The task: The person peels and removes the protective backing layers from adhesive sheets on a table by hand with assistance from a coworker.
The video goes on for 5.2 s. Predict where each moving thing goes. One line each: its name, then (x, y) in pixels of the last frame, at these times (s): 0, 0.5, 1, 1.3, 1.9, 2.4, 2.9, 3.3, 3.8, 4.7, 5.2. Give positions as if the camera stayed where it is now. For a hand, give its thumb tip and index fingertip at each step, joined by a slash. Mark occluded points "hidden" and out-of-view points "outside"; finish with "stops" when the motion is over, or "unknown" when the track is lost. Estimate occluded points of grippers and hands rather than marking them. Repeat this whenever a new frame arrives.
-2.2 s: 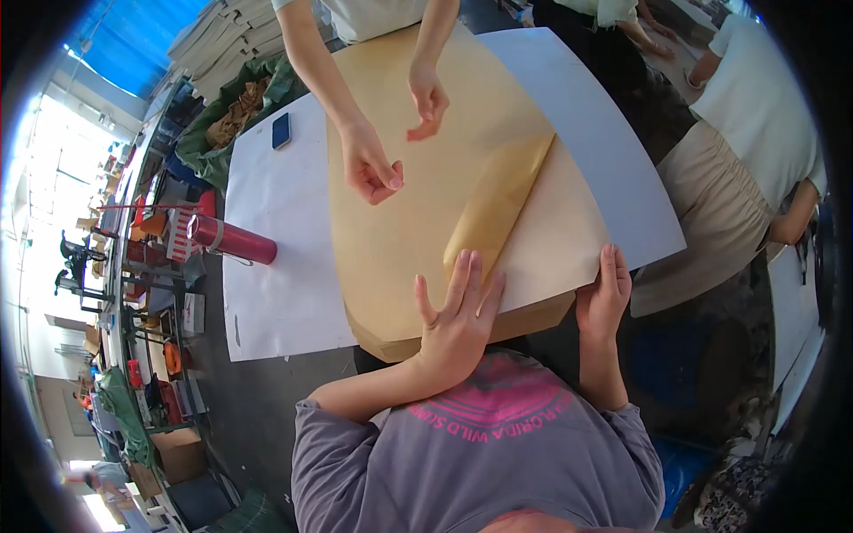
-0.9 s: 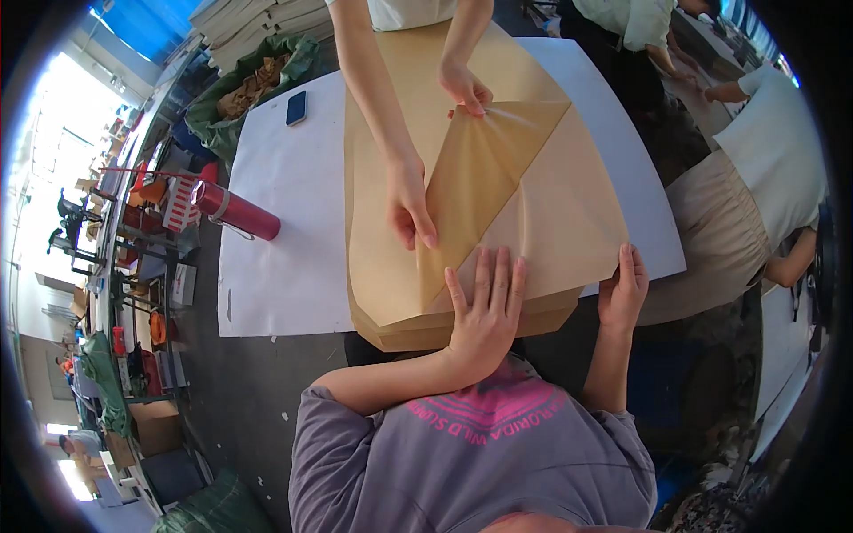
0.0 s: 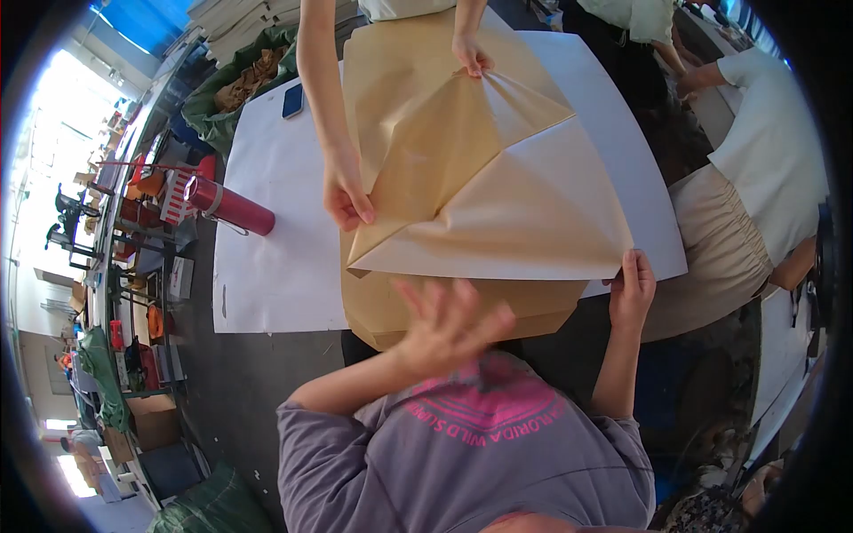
cream adhesive sheet: (520, 207) (498, 204) (485, 191) (488, 168) (521, 144) (521, 145) (522, 143) (513, 130) (525, 148) (535, 155) (539, 165)
left hand: (483, 322)/(497, 306) (392, 298)/(402, 272) (423, 339)/(434, 311) (436, 322)/(448, 294) (483, 303)/(499, 279) (481, 292)/(496, 268) (485, 292)/(502, 268) (474, 276)/(489, 247) (487, 299)/(504, 275) (489, 308)/(512, 285) (512, 316)/(532, 292)
right hand: (633, 250)/(622, 260) (647, 240)/(636, 250) (639, 256)/(631, 264) (638, 258)/(632, 263) (649, 273)/(642, 273) (641, 260)/(634, 264) (643, 259)/(637, 266) (634, 248)/(628, 257) (641, 272)/(635, 278) (649, 278)/(642, 273) (663, 291)/(645, 281)

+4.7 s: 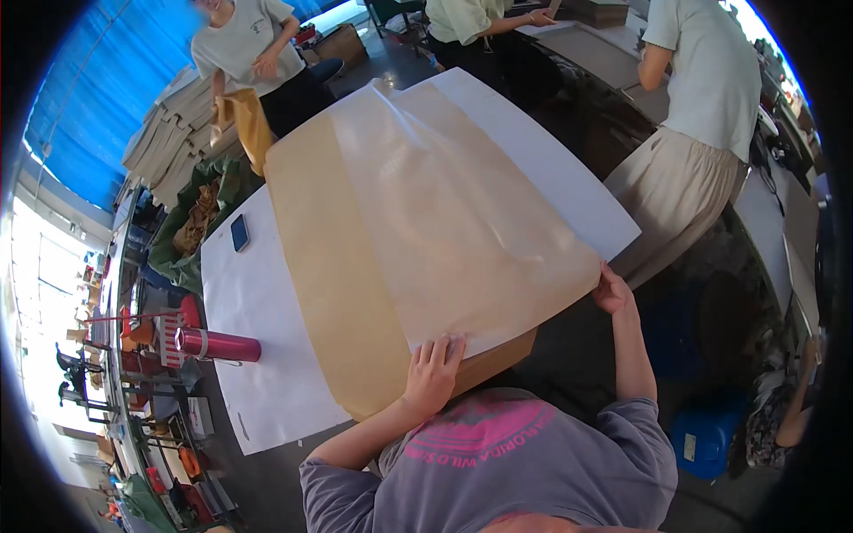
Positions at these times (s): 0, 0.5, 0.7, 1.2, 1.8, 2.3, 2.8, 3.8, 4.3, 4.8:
cream adhesive sheet: (450, 207) (457, 213) (458, 214) (460, 215) (458, 225) stops
cream adhesive sheet: hidden hidden hidden hidden hidden hidden hidden (388, 279) (393, 261) (399, 254)
tan backing paper: hidden hidden hidden hidden hidden hidden hidden (388, 279) (393, 261) (399, 254)
left hand: (450, 363)/(461, 336) (472, 362)/(480, 334) (475, 361)/(482, 333) (487, 364)/(486, 332) (441, 331)/(438, 322) (422, 315)/(414, 314) (397, 400)/(382, 380) (433, 376)/(432, 370) (498, 325)/(497, 313) (497, 316)/(498, 314)
right hand: (604, 260)/(595, 259) (623, 264)/(603, 263) (615, 267)/(608, 269) (526, 328)/(532, 318) (526, 330)/(530, 321) (564, 328)/(576, 311) (517, 392)/(513, 384) (512, 367)/(506, 364) (514, 313)/(510, 310) (511, 317)/(508, 313)

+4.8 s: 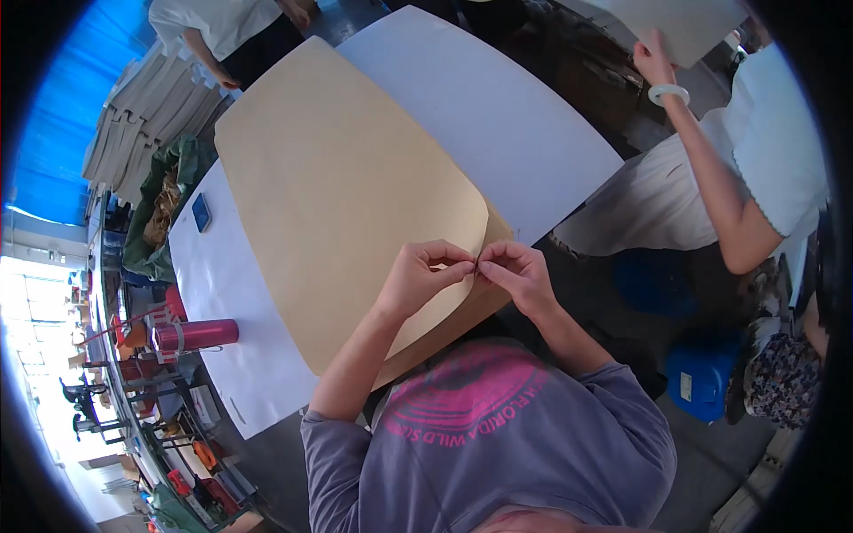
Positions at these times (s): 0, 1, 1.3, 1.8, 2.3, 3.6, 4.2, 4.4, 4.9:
cream adhesive sheet: (346, 207) (353, 202) (358, 203) (361, 200) (355, 199) (388, 218) (403, 222) stops
tan backing paper: (346, 207) (363, 197) (368, 198) (372, 194) (358, 197) (300, 188) (278, 222) (275, 224) (225, 188)
left hand: (467, 264)/(469, 261) (483, 274)/(481, 273) (486, 272)/(485, 270) (455, 249)/(456, 248) (454, 233)/(457, 241) (324, 275)/(300, 236) (357, 297)/(354, 255) (386, 302)/(368, 259) (434, 309)/(390, 266)
right hand: (484, 264)/(480, 260) (496, 276)/(496, 267) (500, 273)/(496, 270) (505, 264)/(499, 263) (497, 253)/(485, 255) (457, 217)/(458, 228) (496, 203)/(496, 216) (504, 205)/(505, 217) (523, 205)/(525, 216)

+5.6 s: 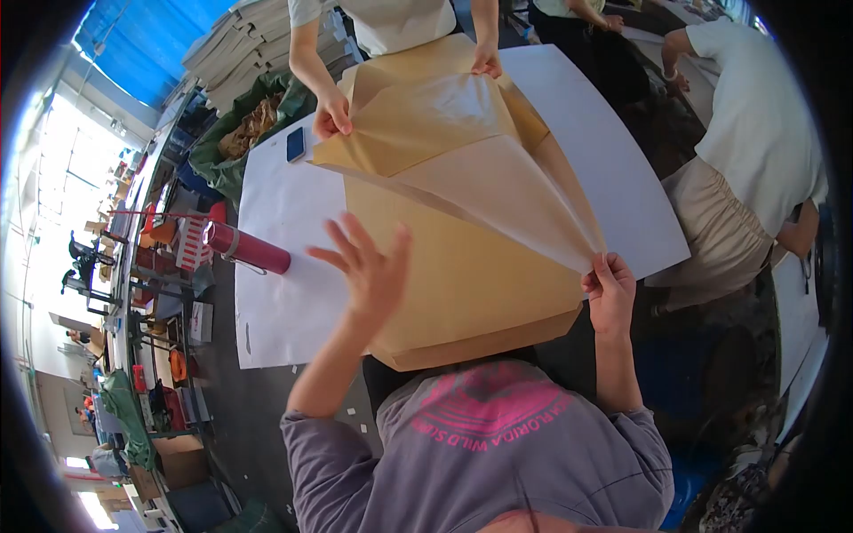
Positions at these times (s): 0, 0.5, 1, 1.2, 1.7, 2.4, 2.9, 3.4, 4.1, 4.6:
cream adhesive sheet: (493, 193) (472, 204) (480, 220) (493, 208) (531, 178) (540, 161) (528, 158) (532, 164) (552, 185) (545, 188)
left hand: (404, 246)/(403, 225) (365, 274)/(363, 242) (419, 343)/(419, 313) (435, 341)/(436, 314) (487, 323)/(490, 292) (509, 308)/(514, 297) (498, 308)/(508, 297) (499, 312)/(509, 299) (506, 329)/(515, 318) (514, 334)/(508, 307)
right hand: (602, 255)/(599, 264) (611, 237)/(609, 247) (615, 262)/(617, 270) (622, 267)/(624, 274) (645, 268)/(644, 274) (645, 254)/(646, 259) (636, 246)/(640, 253) (639, 253)/(640, 257) (651, 276)/(635, 271) (651, 281)/(636, 274)

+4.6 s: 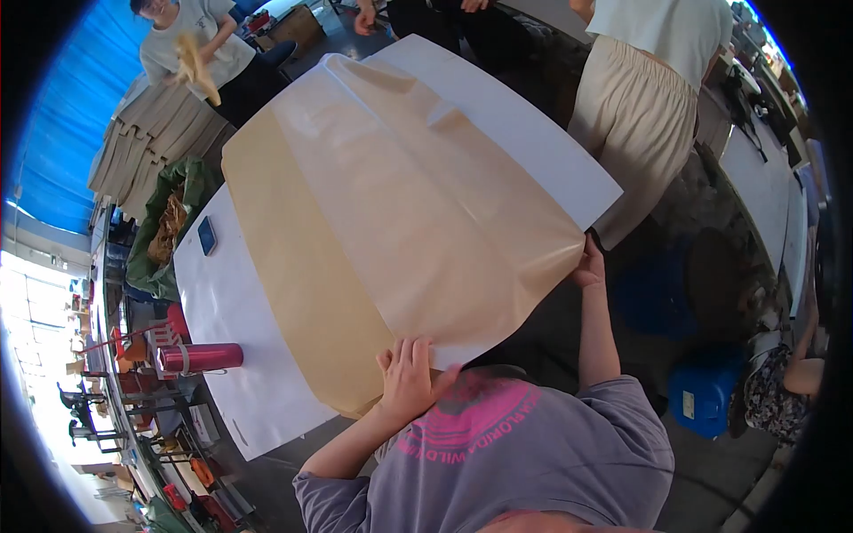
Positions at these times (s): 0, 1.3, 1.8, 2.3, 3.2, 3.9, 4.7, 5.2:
cream adhesive sheet: (424, 207) (440, 192) (435, 174) (438, 197) (438, 197) (438, 197) hidden hidden
cream adhesive sheet: hidden hidden hidden (330, 279) (359, 239) (359, 238) (368, 234) (370, 236)
tan backing paper: (300, 266) (300, 266) (300, 266) (332, 277) (359, 238) (357, 238) (365, 234) (368, 236)
left hand: (451, 363)/(433, 341) (480, 332)/(473, 325) (415, 361)/(406, 350) (473, 349)/(455, 339) (486, 302)/(486, 295) (464, 307)/(465, 305) (477, 305)/(481, 300) (482, 306)/(483, 302)
right hand: (591, 235)/(573, 234) (606, 214)/(602, 215) (598, 226)/(588, 228) (529, 306)/(520, 310) (512, 305)/(506, 298) (479, 307)/(473, 306) (489, 304)/(485, 302) (492, 306)/(490, 304)

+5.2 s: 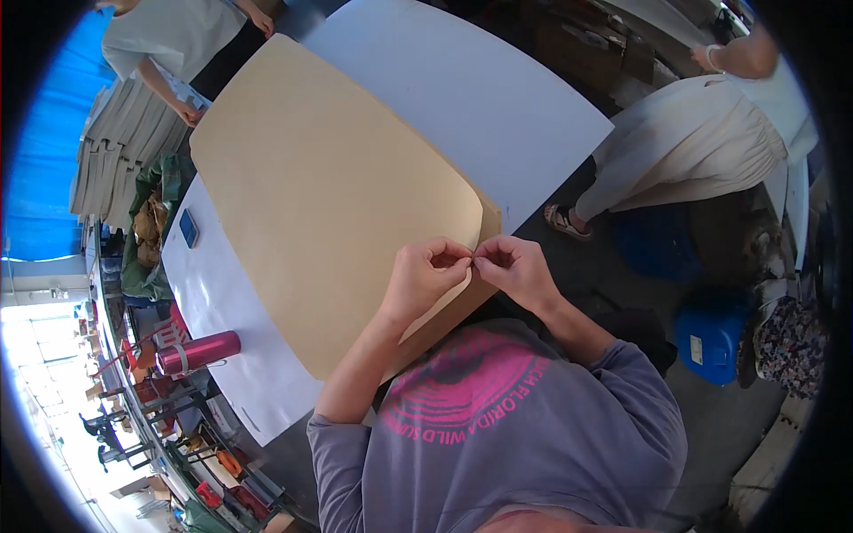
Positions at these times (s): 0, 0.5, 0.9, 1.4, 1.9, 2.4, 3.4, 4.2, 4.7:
cream adhesive sheet: (333, 200) (335, 199) (337, 200) (313, 210) (404, 214) (381, 227) (349, 231) (369, 236) (358, 251)
tan backing paper: (333, 200) (335, 199) (337, 200) (310, 212) (335, 217) (301, 219) (269, 202) stops
left hand: (466, 261)/(468, 256) (467, 258)/(468, 255) (462, 251)/(462, 250) (429, 231)/(410, 211) (295, 202)/(305, 208) (243, 186)/(250, 190) (312, 333)/(299, 290) (361, 335)/(344, 296) (362, 354)/(355, 312)
right hand: (478, 260)/(476, 258) (486, 260)/(483, 257) (483, 249)/(480, 252) (429, 243)/(429, 249) (446, 226)/(443, 229) (462, 231)/(462, 236) (452, 232)/(451, 235) (495, 231)/(491, 233) (492, 244)/(493, 247)

